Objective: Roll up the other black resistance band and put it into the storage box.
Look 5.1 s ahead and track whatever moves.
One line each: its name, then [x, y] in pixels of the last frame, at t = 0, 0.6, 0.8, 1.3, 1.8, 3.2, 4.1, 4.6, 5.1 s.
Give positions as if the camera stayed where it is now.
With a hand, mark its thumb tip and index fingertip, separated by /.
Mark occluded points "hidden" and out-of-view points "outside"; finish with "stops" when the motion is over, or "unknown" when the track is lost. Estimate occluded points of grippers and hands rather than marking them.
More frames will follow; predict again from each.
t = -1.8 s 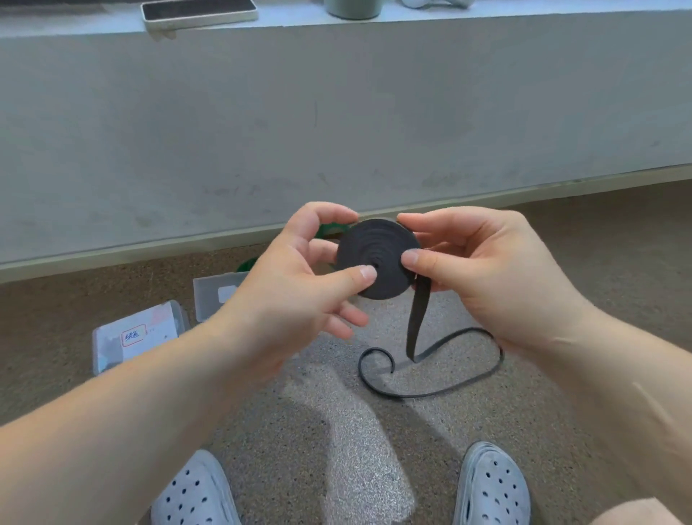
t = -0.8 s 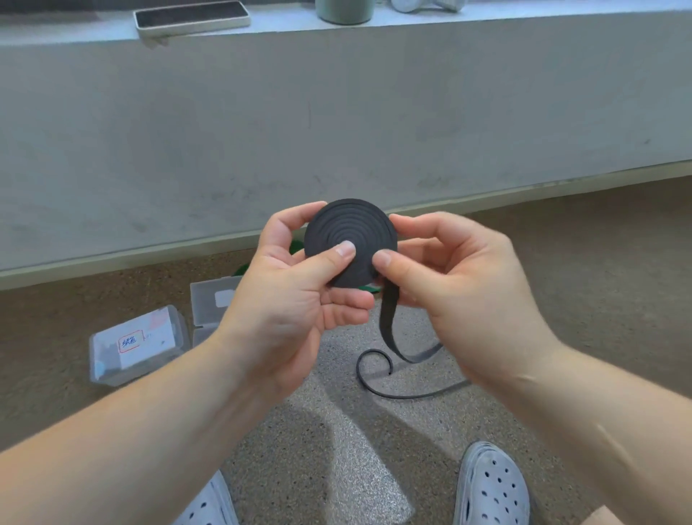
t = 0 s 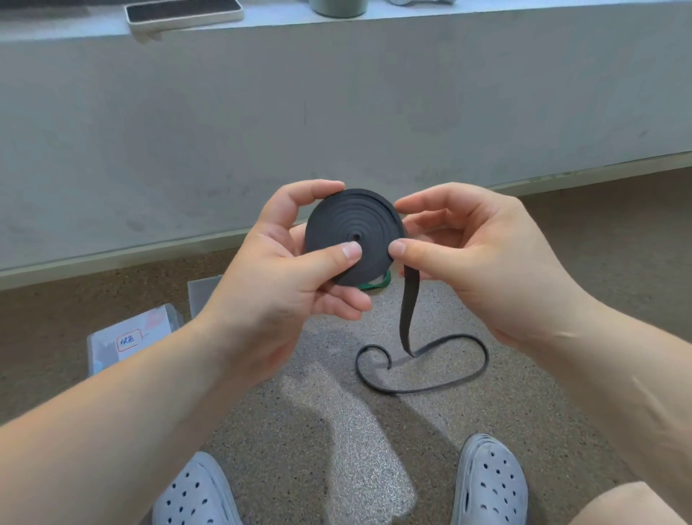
black resistance band: [355, 236] [344, 225] [347, 233] [369, 256] [358, 243] [362, 253] [366, 268] [353, 244] [373, 245]
left hand: [361, 251]/[350, 190] [348, 240]/[337, 180] [355, 245]/[335, 194] [366, 257]/[342, 224] [358, 247]/[357, 198] [368, 256]/[367, 207] [369, 275]/[380, 227] [358, 250]/[350, 205] [344, 232]/[359, 196]
right hand: [393, 246]/[398, 213] [403, 237]/[400, 235] [391, 240]/[396, 232] [398, 240]/[403, 231] [397, 248]/[397, 226] [396, 243]/[397, 221] [392, 252]/[384, 227] [389, 246]/[388, 219] [416, 241]/[406, 214]

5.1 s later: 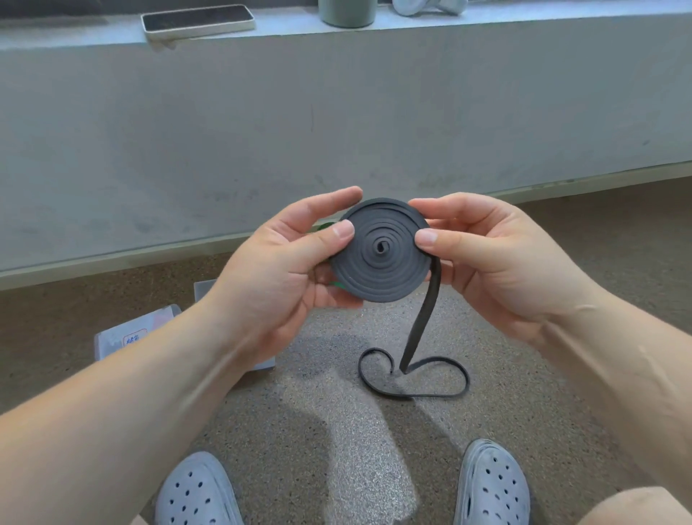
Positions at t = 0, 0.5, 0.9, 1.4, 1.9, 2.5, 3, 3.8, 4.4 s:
black resistance band: [381, 248] [371, 273] [359, 250] [373, 254] [351, 242] [369, 275] [352, 243] [364, 271] [352, 246]
left hand: [353, 235]/[368, 200] [375, 274]/[381, 224] [359, 247]/[355, 204] [368, 263]/[365, 208] [357, 253]/[337, 197] [373, 287]/[393, 226] [355, 245]/[344, 194] [369, 273]/[377, 221] [356, 245]/[337, 206]
right hand: [422, 244]/[413, 218] [404, 257]/[402, 239] [397, 245]/[406, 235] [408, 243]/[401, 222] [393, 253]/[398, 233] [405, 257]/[401, 244] [400, 253]/[404, 233] [396, 255]/[399, 236] [390, 254]/[396, 232]

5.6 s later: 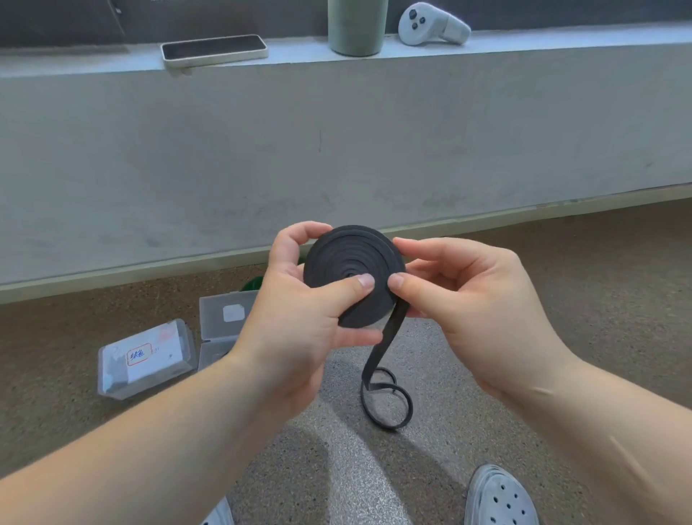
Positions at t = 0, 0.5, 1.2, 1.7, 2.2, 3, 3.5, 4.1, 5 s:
black resistance band: [354, 275] [371, 295] [355, 269] [372, 291] [353, 264] [380, 295] [357, 268] [368, 283] [371, 267]
left hand: [371, 278]/[339, 231] [374, 293]/[384, 241] [356, 263]/[339, 220] [381, 309]/[384, 235] [364, 273]/[337, 218] [388, 310]/[392, 225] [368, 274]/[350, 216] [379, 297]/[374, 224] [382, 271]/[352, 231]
right hand: [393, 280]/[393, 246] [408, 273]/[400, 249] [403, 268]/[400, 248] [413, 266]/[404, 247] [404, 267]/[406, 252] [414, 270]/[406, 251] [410, 258]/[409, 254] [411, 270]/[399, 244] [417, 258]/[420, 250]

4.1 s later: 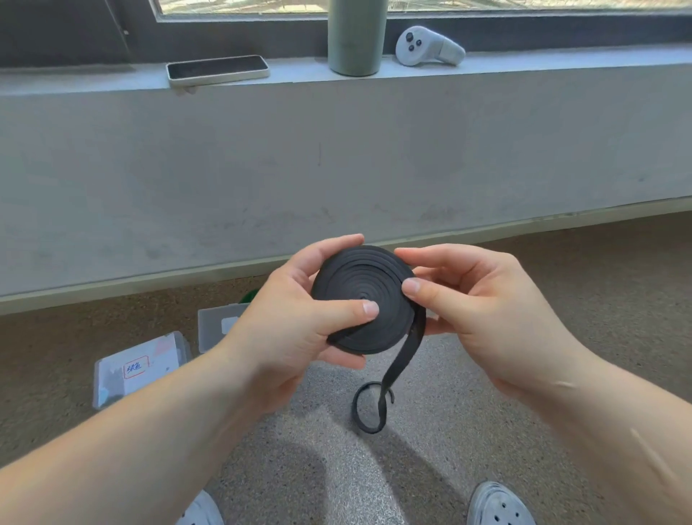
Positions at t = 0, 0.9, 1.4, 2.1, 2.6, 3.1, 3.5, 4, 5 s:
black resistance band: [365, 299] [368, 282] [361, 285] [378, 306] [357, 280] [360, 286] [354, 276] [379, 275] [360, 277]
left hand: [376, 313]/[372, 241] [379, 287]/[350, 247] [374, 300]/[353, 235] [383, 326]/[381, 244] [365, 287]/[338, 237] [365, 295]/[351, 233] [358, 282]/[332, 231] [368, 280]/[344, 243] [361, 276]/[335, 239]
right hand: [408, 286]/[396, 260] [414, 274]/[417, 267] [409, 282]/[413, 266] [413, 286]/[404, 257] [396, 288]/[399, 254] [406, 287]/[403, 260] [402, 291]/[408, 280] [425, 268]/[424, 256] [403, 284]/[408, 255]

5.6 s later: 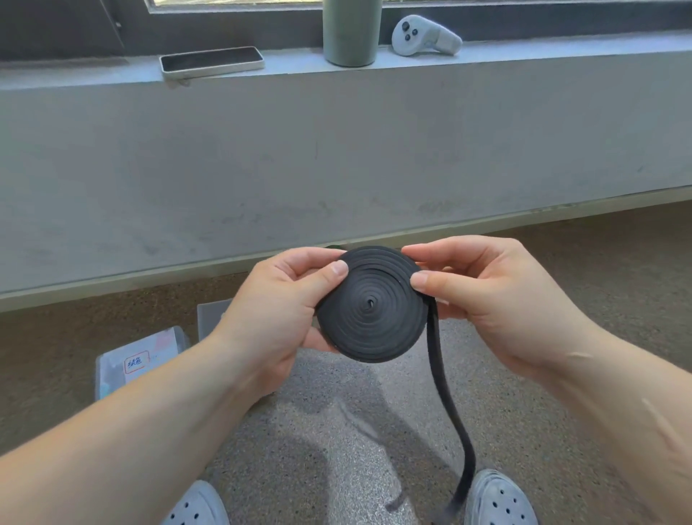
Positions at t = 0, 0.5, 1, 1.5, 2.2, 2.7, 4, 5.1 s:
black resistance band: [372, 303] [382, 319] [366, 277] [369, 291] [367, 293] [370, 290] [379, 304] [382, 265]
left hand: [345, 267]/[355, 259] [373, 314]/[380, 257] [353, 274]/[345, 224] [360, 292]/[342, 253] [372, 292]/[358, 236] [377, 294]/[342, 250] [380, 320]/[370, 238] [358, 272]/[342, 248]
right hand: [414, 281]/[405, 256] [414, 288]/[411, 274] [417, 259]/[405, 240] [409, 272]/[411, 254] [421, 284]/[418, 262] [410, 279]/[407, 250] [423, 273]/[411, 256] [432, 247]/[426, 225]

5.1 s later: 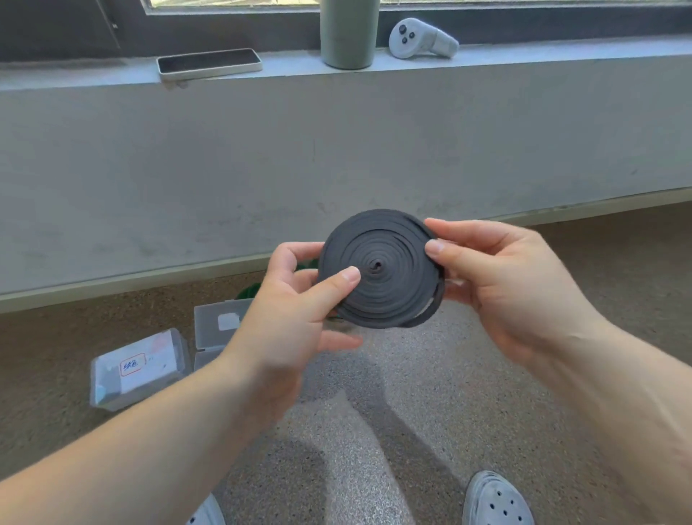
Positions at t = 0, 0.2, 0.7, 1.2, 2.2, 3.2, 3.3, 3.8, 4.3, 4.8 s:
black resistance band: [379, 267] [386, 291] [368, 267] [269, 244] [229, 364] [228, 362] [227, 362] [226, 360] hidden hidden
translucent storage box with hinged lid: [216, 340] [216, 340] [216, 340] [216, 340] [216, 340] [216, 340] [216, 340] [153, 305] [167, 324] [176, 316]
left hand: [355, 274]/[339, 250] [367, 308]/[359, 249] [354, 274]/[335, 224] [267, 255]/[255, 211] [231, 376]/[213, 366] [231, 380]/[208, 382] [232, 383]/[208, 384] [186, 310]/[167, 291] [219, 392]/[205, 373] [232, 380]/[234, 330]
right hand: [429, 249]/[423, 228] [425, 259]/[425, 251] [418, 266]/[421, 253] [306, 242]/[315, 232] [252, 361]/[256, 356] [243, 372]/[251, 354] [243, 361]/[252, 354] [233, 290]/[253, 280] [248, 356]/[255, 360] [243, 374]/[262, 337]

